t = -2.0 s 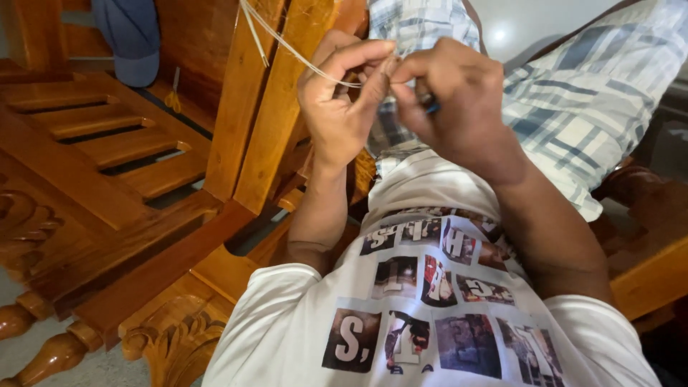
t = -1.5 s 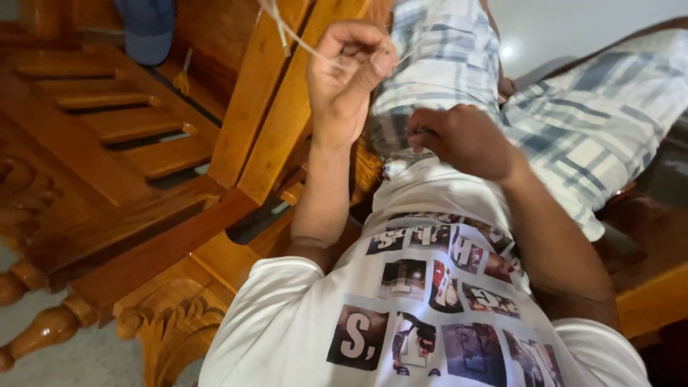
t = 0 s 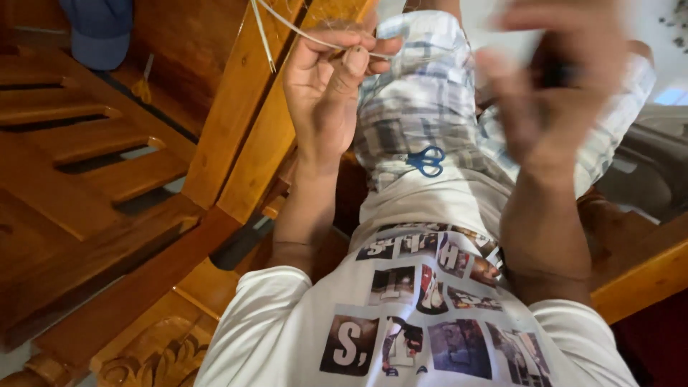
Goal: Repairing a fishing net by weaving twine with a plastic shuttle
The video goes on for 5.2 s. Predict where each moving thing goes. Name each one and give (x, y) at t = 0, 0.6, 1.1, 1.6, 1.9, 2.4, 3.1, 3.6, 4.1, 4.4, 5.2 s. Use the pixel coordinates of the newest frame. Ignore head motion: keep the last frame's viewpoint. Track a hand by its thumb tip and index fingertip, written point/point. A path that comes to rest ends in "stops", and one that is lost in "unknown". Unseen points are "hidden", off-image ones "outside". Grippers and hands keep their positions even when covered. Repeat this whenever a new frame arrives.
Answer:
blue plastic netting shuttle: (559, 71) (461, 87) (468, 83) (468, 87) (461, 83) (561, 78) (581, 75) (507, 120) (503, 144) (521, 133) (513, 133)
fishing net with white edge cord: (306, 30) (329, 51) (343, 68) (344, 89) (342, 90) (369, 87) (333, 80) (322, 90) (328, 94) (331, 91) (345, 103)
left hand: (362, 56)/(357, 44) (373, 79)/(367, 66) (371, 82)/(363, 73) (388, 99)/(363, 99) (386, 101)/(368, 99) (430, 104)/(414, 98) (429, 112)/(396, 112) (420, 127)/(384, 129) (420, 128)/(382, 128) (413, 123)/(388, 124) (409, 132)/(393, 121)
right hand: (478, 52)/(510, 20) (402, 78)/(405, 72) (427, 72)/(424, 83) (434, 76)/(440, 82) (432, 70)/(434, 72) (522, 74)/(532, 66) (667, 56)/(609, 70) (451, 119)/(450, 116) (435, 128)/(442, 110) (462, 114)/(450, 107) (461, 112)/(455, 101)

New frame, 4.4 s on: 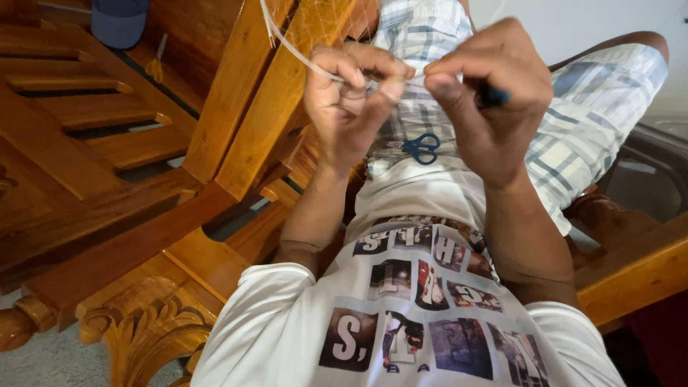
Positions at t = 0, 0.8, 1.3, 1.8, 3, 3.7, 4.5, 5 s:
blue plastic netting shuttle: (495, 96) (487, 95) (482, 114) hidden hidden hidden (504, 96) (531, 100)
fishing net with white edge cord: (307, 47) (321, 59) (327, 65) (320, 66) (311, 70) (307, 75) (325, 79) (360, 66)
left hand: (391, 86)/(365, 85) (385, 93)/(371, 83) (404, 107)/(371, 90) (392, 99)/(370, 94) (395, 112)/(367, 107) (393, 101)/(372, 109) (398, 114)/(381, 112) (420, 117)/(424, 111)
right hand: (435, 73)/(428, 70) (435, 71)/(432, 63) (426, 84)/(424, 78) (498, 113)/(453, 68) (466, 200)/(422, 209) (478, 245)/(488, 239) (456, 104)/(441, 101) (492, 122)/(486, 113)

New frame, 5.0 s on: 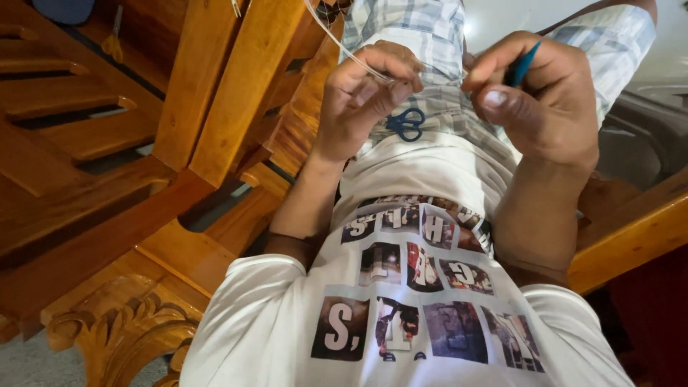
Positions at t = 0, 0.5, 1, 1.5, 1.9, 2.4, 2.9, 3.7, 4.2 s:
blue plastic netting shuttle: (521, 67) (466, 97) (405, 66) (340, 249) (393, 196) (466, 123) (463, 97) (488, 63) (452, 36)
fishing net with white edge cord: (335, 34) (318, 38) (318, 39) outside outside outside outside (285, 45) (296, 42)
left hand: (403, 91)/(407, 83) (374, 80)/(384, 96) (360, 83)/(372, 91) (370, 92)/(386, 99) (392, 64)/(389, 84) (410, 46)/(388, 80) (362, 59)/(371, 73) (352, 78)/(339, 70) (350, 79)/(342, 73)
right hand: (480, 93)/(473, 84) (441, 109)/(419, 56) (396, 57)/(414, 53) (328, 201)/(319, 229) (399, 123)/(405, 126) (429, 110)/(422, 95) (425, 93)/(428, 81) (432, 89)/(430, 29) (392, 45)/(407, 56)

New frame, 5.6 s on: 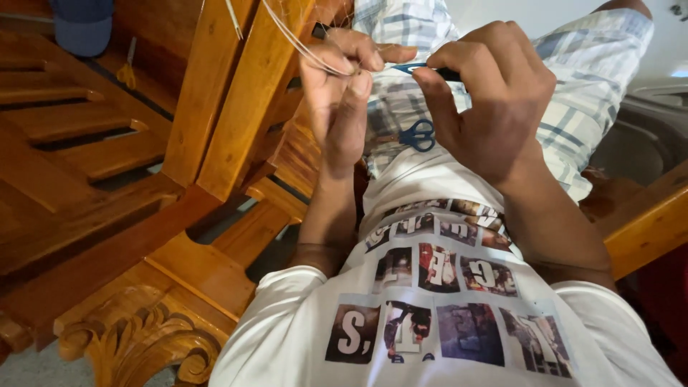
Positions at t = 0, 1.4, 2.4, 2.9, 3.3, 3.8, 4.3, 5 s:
blue plastic netting shuttle: (428, 71) hidden (400, 101) (437, 141) (434, 179) (528, 98) (546, 89) (476, 131)
fishing net with white edge cord: (306, 41) (306, 36) (298, 32) (287, 47) (301, 58) (301, 72) (311, 70) (314, 53)
left hand: (363, 80)/(353, 69) (396, 107)/(371, 86) (370, 87)/(345, 83) (368, 100)/(343, 98) (377, 110)/(361, 97) (384, 127)/(362, 116) (397, 117)/(388, 110) (402, 103)/(374, 99)
right hand: (421, 71)/(438, 62) (288, 246)/(274, 252) (419, 111)/(391, 107) (419, 112)/(441, 94) (428, 149)/(403, 157) (464, 123)/(447, 123) (483, 114)/(463, 121) (456, 127)/(436, 106)

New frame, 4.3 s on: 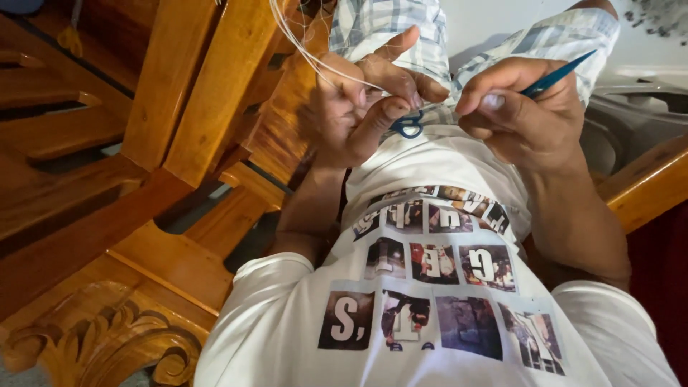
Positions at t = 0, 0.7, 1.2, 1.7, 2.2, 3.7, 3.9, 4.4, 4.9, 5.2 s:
blue plastic netting shuttle: (550, 80) (487, 119) (440, 74) (442, 63) (418, 118) hidden hidden (558, 94) (472, 70) (473, 70)
fishing net with white edge cord: (312, 45) (314, 27) (316, 21) (290, 10) (285, 13) (437, 30) (428, 2) outside (317, 22) (311, 17)
left hand: (402, 101)/(392, 94) (403, 88)/(374, 82) (393, 77)/(363, 76) (382, 89)/(361, 59) (384, 67)/(353, 68) (441, 90)/(433, 32) (460, 40)/(478, 19) (401, 53)/(398, 32) (382, 82)/(381, 71) (380, 75)/(374, 70)
right hand: (486, 102)/(464, 109) (468, 114)/(447, 91) (464, 65)/(458, 60) (388, 96)/(395, 87) (400, 120)/(430, 88) (508, 109)/(491, 109) (508, 81)/(487, 40) (630, 190)/(629, 166) (424, 75)/(428, 50) (429, 56)/(422, 42)

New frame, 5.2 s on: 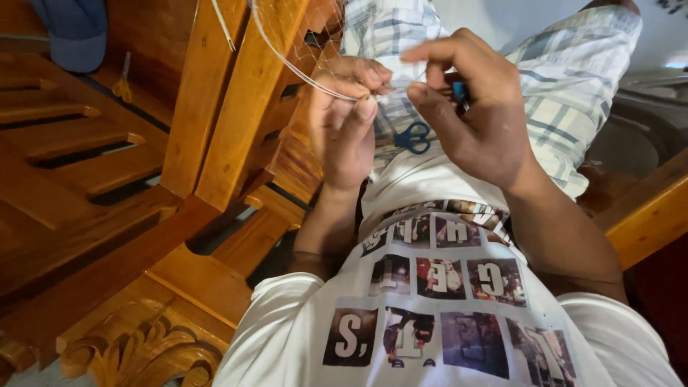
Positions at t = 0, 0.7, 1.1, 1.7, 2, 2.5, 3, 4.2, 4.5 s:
blue plastic netting shuttle: (458, 91) (460, 47) (465, 52) (455, 147) (428, 179) hidden hidden hidden hidden
fishing net with white edge cord: (303, 59) (294, 43) (312, 43) (325, 61) (335, 65) (318, 61) (306, 53) (305, 21) (312, 51)
left hand: (370, 103)/(365, 99) (353, 84)/(353, 71) (368, 81)/(374, 72) (367, 93)/(383, 100) (421, 99)/(393, 101) (383, 81)/(368, 92) (362, 61)/(344, 79) (387, 60)/(365, 71) (410, 93)/(387, 100)
right hand: (412, 83)/(408, 70) (402, 36)/(406, 45) (416, 45)/(415, 51) (432, 121)/(422, 135) (417, 178)/(409, 149) (394, 130)/(389, 121) (387, 155)/(376, 162) (388, 160)/(383, 159) (407, 151)/(400, 142)

